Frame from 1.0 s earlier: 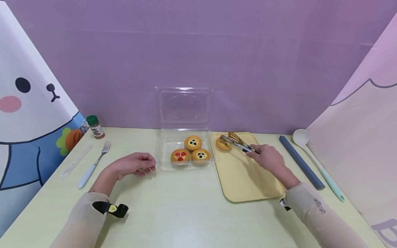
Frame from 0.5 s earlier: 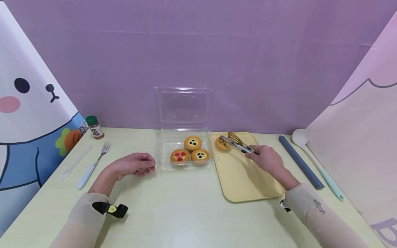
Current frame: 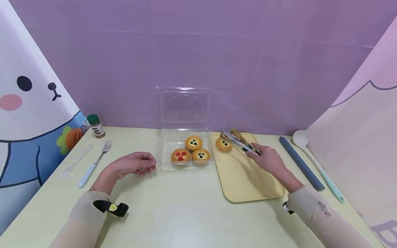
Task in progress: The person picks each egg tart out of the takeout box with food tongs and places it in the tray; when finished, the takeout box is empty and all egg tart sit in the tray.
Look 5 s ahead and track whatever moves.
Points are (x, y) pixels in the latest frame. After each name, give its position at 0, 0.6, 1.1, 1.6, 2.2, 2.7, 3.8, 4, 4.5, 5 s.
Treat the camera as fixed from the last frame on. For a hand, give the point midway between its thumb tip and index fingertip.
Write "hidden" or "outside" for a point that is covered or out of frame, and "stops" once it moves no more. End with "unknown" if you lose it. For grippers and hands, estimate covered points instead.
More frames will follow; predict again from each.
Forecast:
metal food tongs: (241, 142) (225, 140) (213, 141) (209, 142) (209, 142) (210, 142) (206, 142) (204, 142) stops
right hand: (248, 147) (234, 146) (219, 145) (216, 146) (215, 145) (216, 145) (213, 145) (211, 145) stops

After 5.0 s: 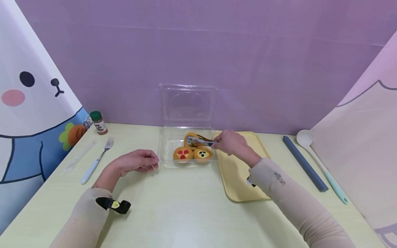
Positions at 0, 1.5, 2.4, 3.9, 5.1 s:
metal food tongs: (204, 141) (215, 138) (224, 135) (257, 142) (258, 148)
egg tart with dark berries: (192, 141) (200, 134) (207, 129) (243, 134) (245, 142)
right hand: (211, 145) (223, 142) (232, 140) (266, 150) (266, 156)

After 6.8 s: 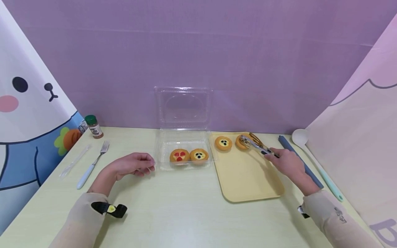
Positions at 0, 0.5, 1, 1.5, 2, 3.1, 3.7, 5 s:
metal food tongs: (258, 145) (256, 146) (256, 147) (256, 147) (256, 147) (251, 140) (215, 151) (197, 151)
right hand: (267, 152) (265, 153) (264, 155) (264, 155) (265, 154) (258, 146) (224, 156) (206, 152)

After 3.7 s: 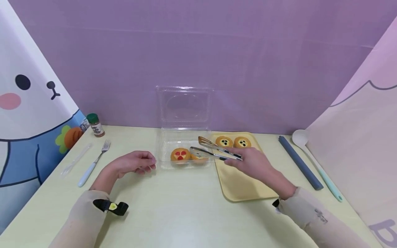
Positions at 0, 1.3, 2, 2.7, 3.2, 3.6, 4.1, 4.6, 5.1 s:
metal food tongs: (216, 150) (198, 150) (195, 150) (190, 152) (188, 152) (188, 152) (192, 148) (198, 145) (209, 142)
egg tart with red berries: (180, 156) (179, 154) (180, 152) (177, 152) (177, 152) (175, 151) (177, 147) (182, 141) (194, 138)
right hand: (225, 155) (207, 151) (204, 151) (198, 152) (197, 153) (196, 153) (199, 151) (207, 149) (220, 147)

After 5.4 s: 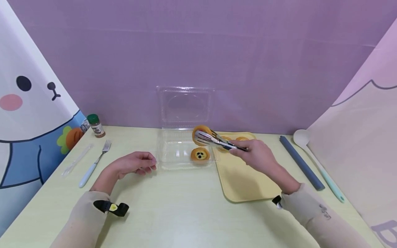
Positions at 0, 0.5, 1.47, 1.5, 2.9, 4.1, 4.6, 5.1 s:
metal food tongs: (218, 141) (230, 140) (249, 155) (249, 155) (243, 165) (247, 162) stops
egg tart with red berries: (202, 135) (212, 133) (233, 147) (233, 148) (227, 160) (230, 158) stops
right hand: (229, 147) (239, 149) (258, 163) (258, 164) (253, 172) (256, 168) stops

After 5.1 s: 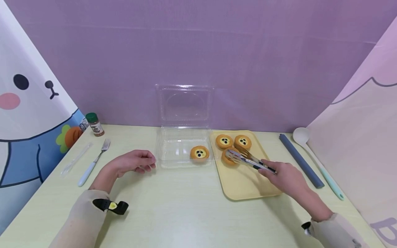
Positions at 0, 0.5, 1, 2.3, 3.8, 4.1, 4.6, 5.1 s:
metal food tongs: (249, 158) (249, 160) (247, 160) (224, 147) (212, 145) (213, 143) (210, 145) (204, 148)
egg tart with dark berries: (200, 153) (200, 153) (200, 153) (200, 153) (195, 150) (195, 150) (193, 149) (187, 150)
right hand: (259, 166) (258, 167) (256, 167) (233, 150) (221, 147) (221, 146) (220, 147) (215, 150)

